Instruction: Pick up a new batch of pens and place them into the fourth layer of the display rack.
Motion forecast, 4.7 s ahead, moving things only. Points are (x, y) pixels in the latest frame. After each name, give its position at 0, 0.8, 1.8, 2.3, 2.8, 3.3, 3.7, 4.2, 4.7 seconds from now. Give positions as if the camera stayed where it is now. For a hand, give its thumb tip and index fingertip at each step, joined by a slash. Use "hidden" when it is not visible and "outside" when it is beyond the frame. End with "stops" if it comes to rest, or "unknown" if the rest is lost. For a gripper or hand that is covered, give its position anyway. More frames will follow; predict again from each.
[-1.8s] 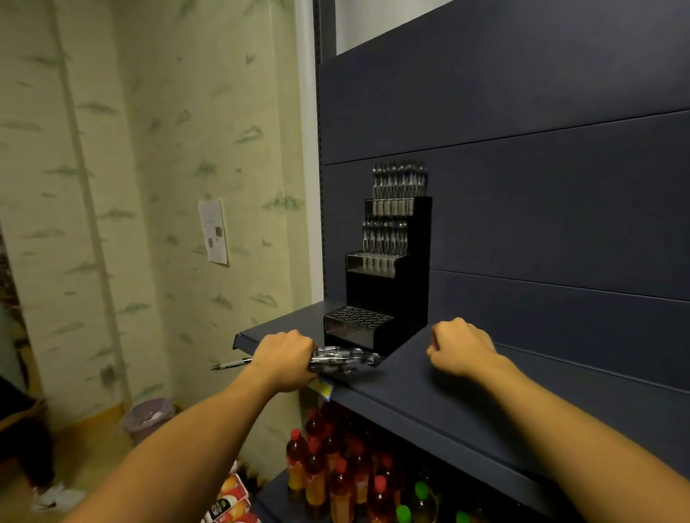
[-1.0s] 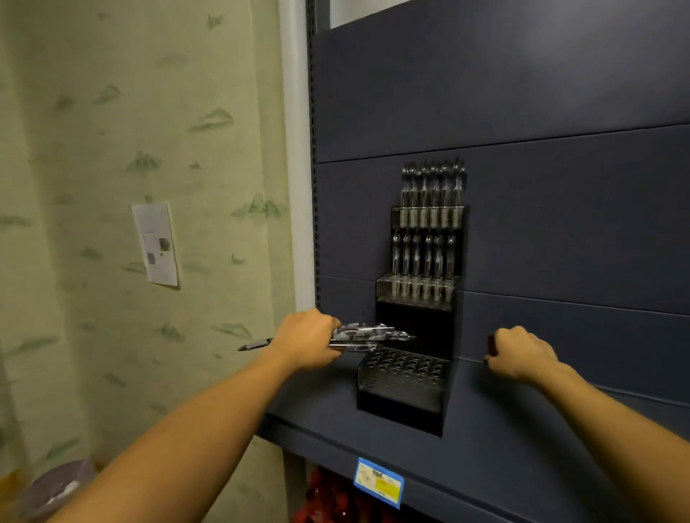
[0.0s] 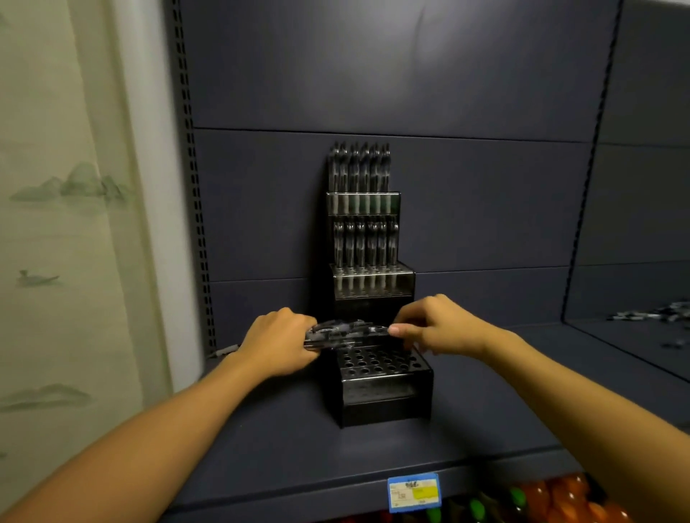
bunch of clear black gel pens: (329, 335) (313, 319) (296, 220) (297, 220) (293, 221) (301, 223) (311, 227) (299, 228) (302, 232)
clear black gel pen: hidden (365, 299) (352, 225) (341, 239) (339, 249) stops
clear black gel pen: hidden hidden hidden hidden hidden hidden (332, 204) (369, 177) (357, 231)
left hand: (316, 343)/(305, 344) (306, 332)/(294, 335) (308, 235)/(295, 242) (309, 237)/(295, 244) (306, 238)/(290, 246) (312, 245)/(297, 248) (319, 244)/(302, 250) (305, 245)/(291, 251) (309, 249)/(295, 255)
right hand: (389, 327)/(396, 335) (395, 291)/(396, 292) (360, 199)/(353, 193) (340, 219)/(343, 211) (344, 232)/(350, 233) (328, 211)/(344, 219) (328, 189)/(349, 209) (376, 152)/(377, 153) (357, 207)/(363, 204)

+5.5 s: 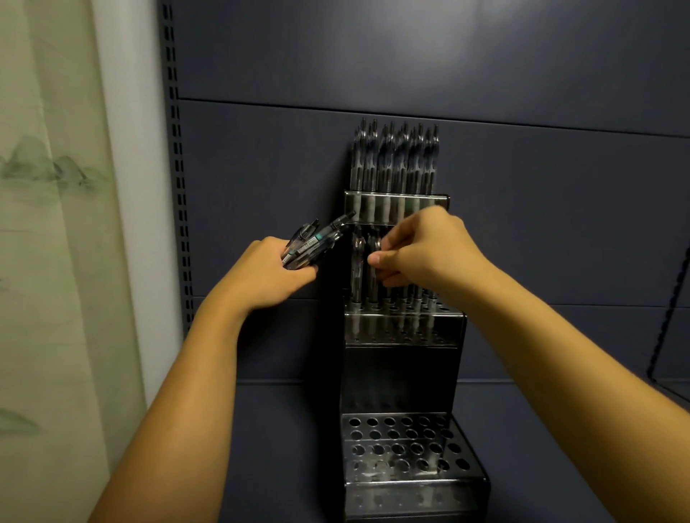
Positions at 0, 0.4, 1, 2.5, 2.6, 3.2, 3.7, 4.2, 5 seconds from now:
bunch of clear black gel pens: (306, 246) (305, 244) (308, 252) (307, 263) (307, 262) (305, 258) (301, 246) (305, 248) (306, 249)
clear black gel pen: hidden hidden (335, 238) (398, 253) (397, 253) (391, 274) hidden hidden (390, 275)
clear black gel pen: hidden hidden hidden hidden hidden hidden (324, 249) (333, 247) (422, 209)
left hand: (313, 270)/(293, 277) (315, 268)/(294, 275) (323, 284)/(304, 285) (320, 293)/(295, 293) (319, 292)/(296, 292) (317, 291)/(288, 290) (321, 281)/(299, 283) (327, 283)/(306, 283) (322, 279)/(293, 281)
right hand: (370, 257)/(383, 257) (367, 251)/(389, 256) (356, 235)/(335, 220) (400, 215)/(405, 221) (397, 220)/(404, 225) (384, 262)/(398, 264) (333, 247)/(349, 242) (343, 243)/(347, 247) (441, 176)/(438, 180)

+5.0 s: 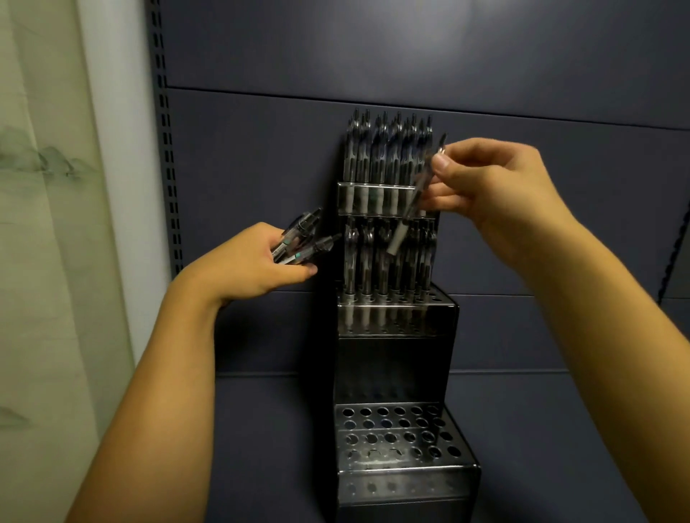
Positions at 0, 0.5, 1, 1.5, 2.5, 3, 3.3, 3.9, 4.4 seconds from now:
bunch of clear black gel pens: (299, 240) (303, 246) (303, 248) (305, 245) (310, 265) (317, 281) (322, 287) stops
clear black gel pen: (415, 199) (406, 246) (400, 266) stops
clear black gel pen: hidden hidden hidden (325, 252) (427, 215) (416, 265) (414, 268) hidden hidden
clear black gel pen: hidden hidden hidden hidden hidden hidden hidden (352, 280) (372, 259)
left hand: (315, 271)/(285, 273) (317, 276)/(293, 278) (319, 280)/(293, 282) (327, 279)/(307, 277) (321, 288)/(290, 291) (323, 304)/(298, 309) (325, 311)/(301, 317) (334, 298)/(316, 309) (343, 296)/(312, 311)
right hand: (434, 166)/(431, 170) (405, 214)/(411, 218) (401, 252)/(417, 256) (333, 260)/(332, 242) (431, 188)/(441, 188) (411, 234)/(429, 238) (420, 251)/(432, 265) (351, 260)/(384, 296) (390, 231)/(394, 250)

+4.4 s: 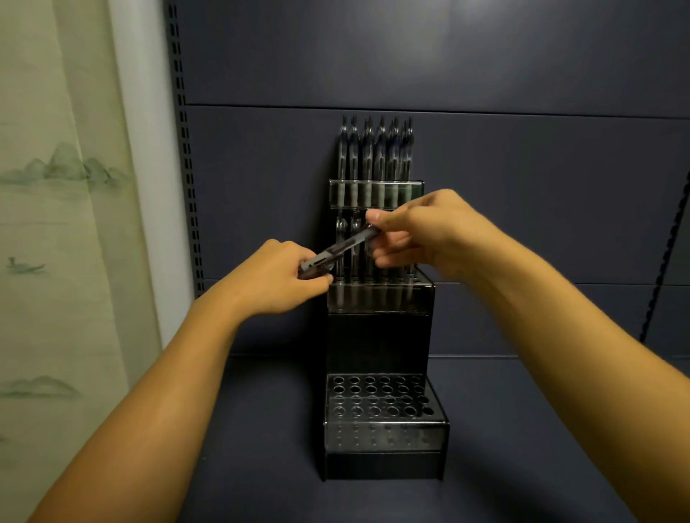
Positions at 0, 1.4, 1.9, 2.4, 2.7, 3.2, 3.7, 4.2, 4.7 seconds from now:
bunch of clear black gel pens: (314, 267) (318, 265) (329, 262) (322, 257) (290, 252) (291, 263) (289, 267) (294, 269) (306, 259)
clear black gel pen: (350, 243) (415, 255) (414, 254) (413, 253) (412, 253) hidden hidden hidden hidden
clear black gel pen: hidden hidden (342, 255) (343, 243) (366, 194) (355, 222) (343, 239) (339, 252) (339, 253)
left hand: (331, 277)/(303, 289) (321, 282)/(302, 290) (336, 274)/(325, 281) (334, 272)/(320, 280) (297, 270)/(276, 277) (298, 279)/(276, 287) (297, 283)/(278, 294) (300, 285)/(277, 293) (329, 270)/(305, 284)
right hand: (365, 218)/(372, 236) (409, 239)/(425, 247) (346, 247)/(351, 248) (354, 227)/(356, 233) (395, 172)/(395, 181) (352, 175)/(370, 187) (327, 197)/(353, 207) (318, 233)/(348, 243) (325, 264)/(313, 244)

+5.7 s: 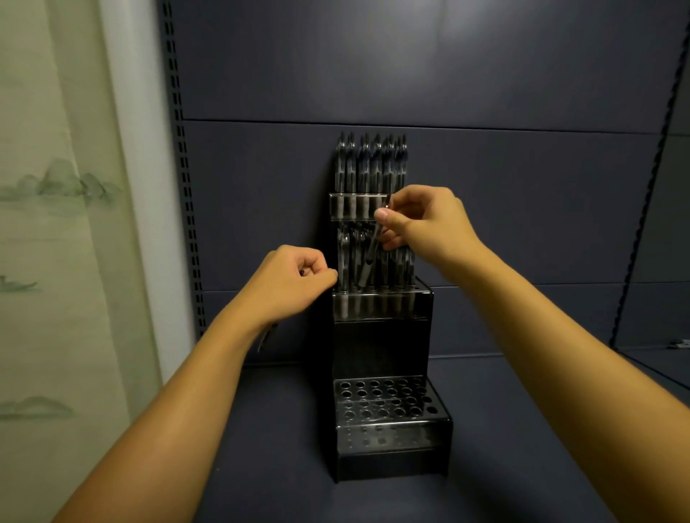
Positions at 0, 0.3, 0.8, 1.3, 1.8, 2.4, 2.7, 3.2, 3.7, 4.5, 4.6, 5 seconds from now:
clear black gel pen: (372, 248) (363, 252) (358, 267) stops
clear black gel pen: (270, 329) (265, 332) (275, 330) (295, 321) (312, 355) (396, 458) outside outside outside (385, 242) (383, 249) (376, 266)
left hand: (334, 274)/(317, 290) (327, 271)/(312, 289) (324, 263)/(308, 281) (319, 236)/(307, 250) (321, 235)/(305, 245) (308, 309)/(295, 321) (305, 336)/(293, 351) (291, 346)/(276, 361) (287, 363)/(272, 376) (288, 353)/(273, 364) stops
right hand: (379, 213)/(385, 215) (361, 218)/(370, 225) (352, 252)/(377, 263) (301, 303)/(318, 293) (304, 339)/(308, 308) (389, 272)/(377, 283) (353, 366)/(366, 362) (342, 465)/(359, 449) outside/(366, 510) (395, 205)/(397, 205) (392, 212)/(393, 213) (374, 243)/(381, 247)

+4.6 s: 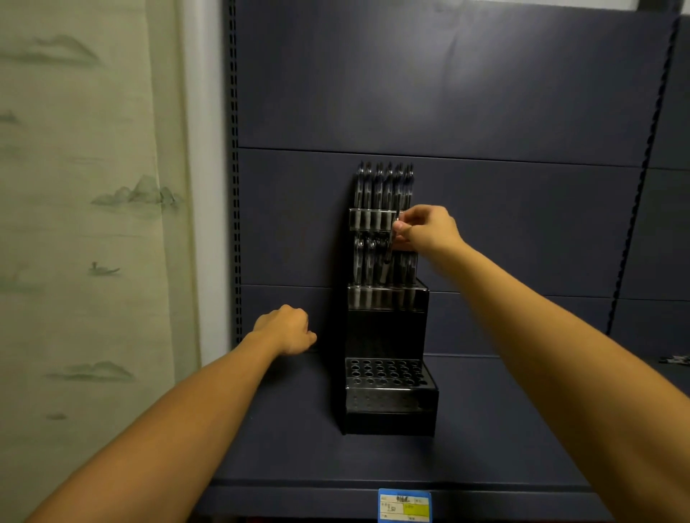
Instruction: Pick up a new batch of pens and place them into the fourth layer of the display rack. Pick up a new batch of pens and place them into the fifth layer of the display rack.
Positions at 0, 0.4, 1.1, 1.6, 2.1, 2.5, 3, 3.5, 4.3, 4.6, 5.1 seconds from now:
clear black gel pen: (389, 253) (383, 267) (381, 269) (381, 269) hidden hidden hidden hidden hidden hidden hidden
left hand: (308, 335)/(296, 342) (310, 336)/(299, 342) (354, 290)/(337, 302) (488, 334)/(477, 335) outside outside outside outside outside outside outside
right hand: (397, 225)/(397, 225) (382, 248)/(388, 252) (416, 279)/(423, 282) (554, 376)/(556, 371) outside outside outside outside outside outside outside

